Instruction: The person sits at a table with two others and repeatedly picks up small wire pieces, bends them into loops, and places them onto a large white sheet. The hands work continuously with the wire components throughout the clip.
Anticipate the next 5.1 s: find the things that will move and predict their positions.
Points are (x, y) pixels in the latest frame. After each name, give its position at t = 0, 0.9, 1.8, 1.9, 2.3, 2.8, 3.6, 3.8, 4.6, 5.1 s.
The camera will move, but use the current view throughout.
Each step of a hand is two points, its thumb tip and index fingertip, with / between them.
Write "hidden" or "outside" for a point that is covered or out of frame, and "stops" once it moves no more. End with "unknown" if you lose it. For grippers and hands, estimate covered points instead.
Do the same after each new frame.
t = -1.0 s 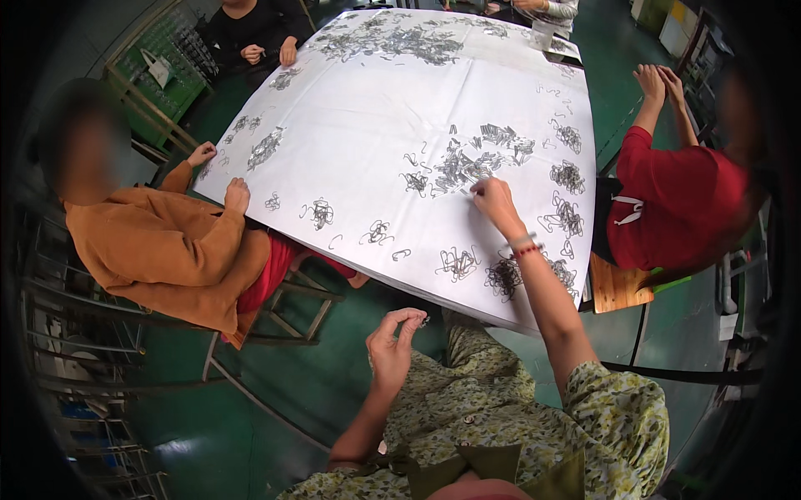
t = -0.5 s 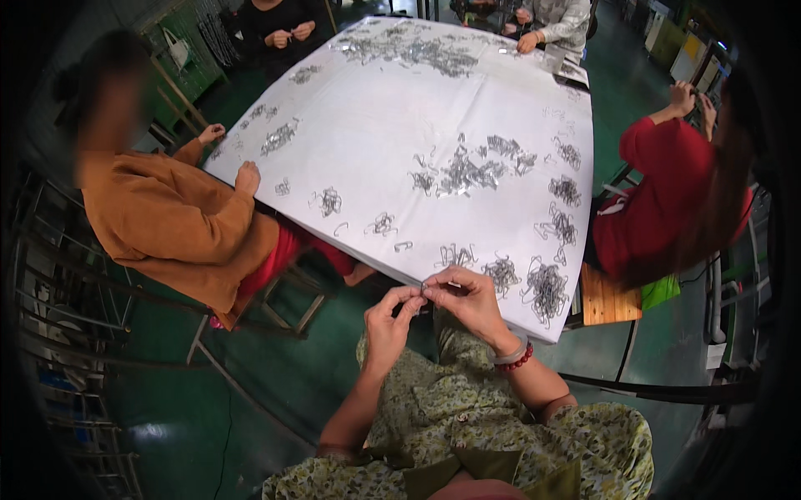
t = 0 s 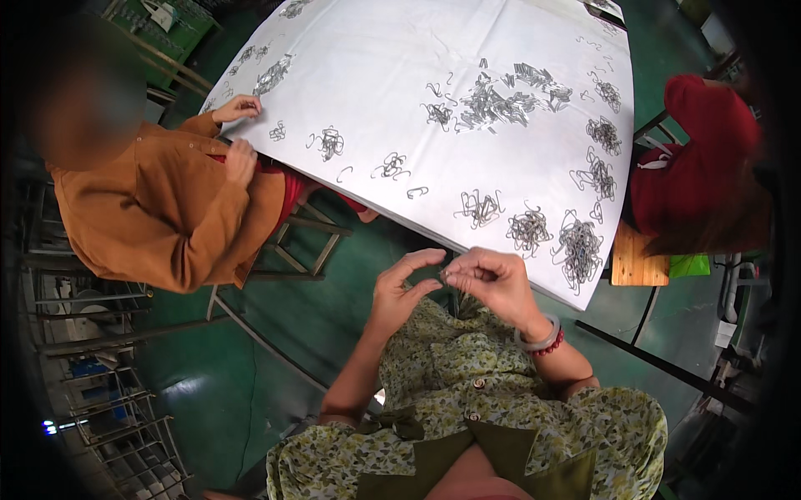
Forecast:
small bunch of metal wire hooks and clips: (444, 275) (456, 274) (466, 261) (468, 259) (454, 260) (448, 256) (443, 269) (443, 278) (440, 302) (442, 300)
left hand: (436, 270)/(435, 256) (425, 121)/(426, 119) (457, 263)/(455, 256) (456, 265)/(454, 256) (449, 262)/(447, 255) (443, 259)/(439, 253) (436, 276)/(435, 265) (411, 211)/(413, 202) (420, 132)/(416, 133) (419, 188)/(425, 189)
right hand: (451, 281)/(448, 269) (456, 280)/(451, 269) (472, 272)/(469, 251) (480, 261)/(479, 238) (499, 134)/(490, 126) (479, 192)/(476, 185) (451, 272)/(446, 264) (449, 281)/(443, 269) (449, 306)/(435, 295) (447, 301)/(439, 290)

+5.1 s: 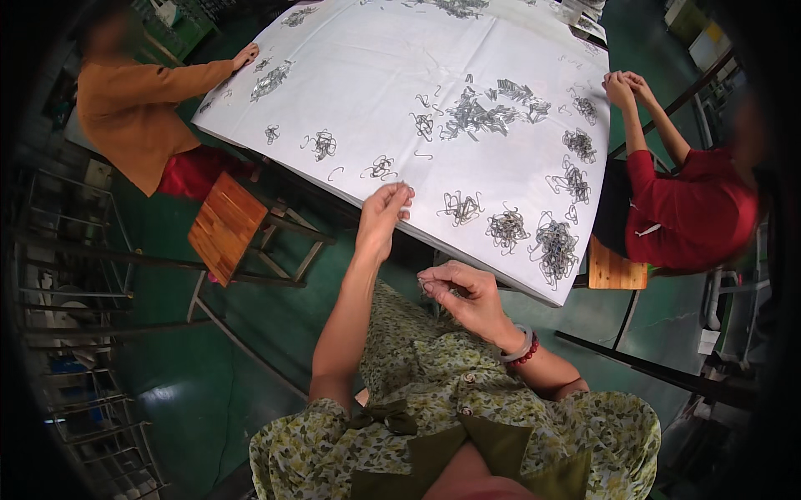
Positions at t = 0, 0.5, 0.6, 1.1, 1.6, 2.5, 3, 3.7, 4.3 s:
small bunch of metal wire hooks and clips: (425, 286) (424, 272) (426, 268) (424, 255) (422, 262) (395, 260) (407, 258) (419, 279) (428, 257)
single wire hook: (423, 156) (423, 156) (423, 156) (423, 156) (423, 156) (423, 156) (423, 156) (419, 155) (412, 204)
left hand: (405, 187)/(410, 189) (386, 239)/(391, 233) (399, 252)/(401, 247) (422, 256)/(420, 250) (418, 259)/(419, 255) (393, 260)/(389, 253) (397, 258)/(395, 251) (408, 167)/(411, 159) (407, 205)/(409, 201)
right hand: (430, 287)/(422, 276) (427, 270)/(420, 259) (428, 267)/(421, 256) (430, 262)/(425, 245) (481, 135)/(480, 135) (438, 200)/(428, 187) (420, 259)/(414, 250) (427, 282)/(416, 268) (435, 262)/(429, 243)

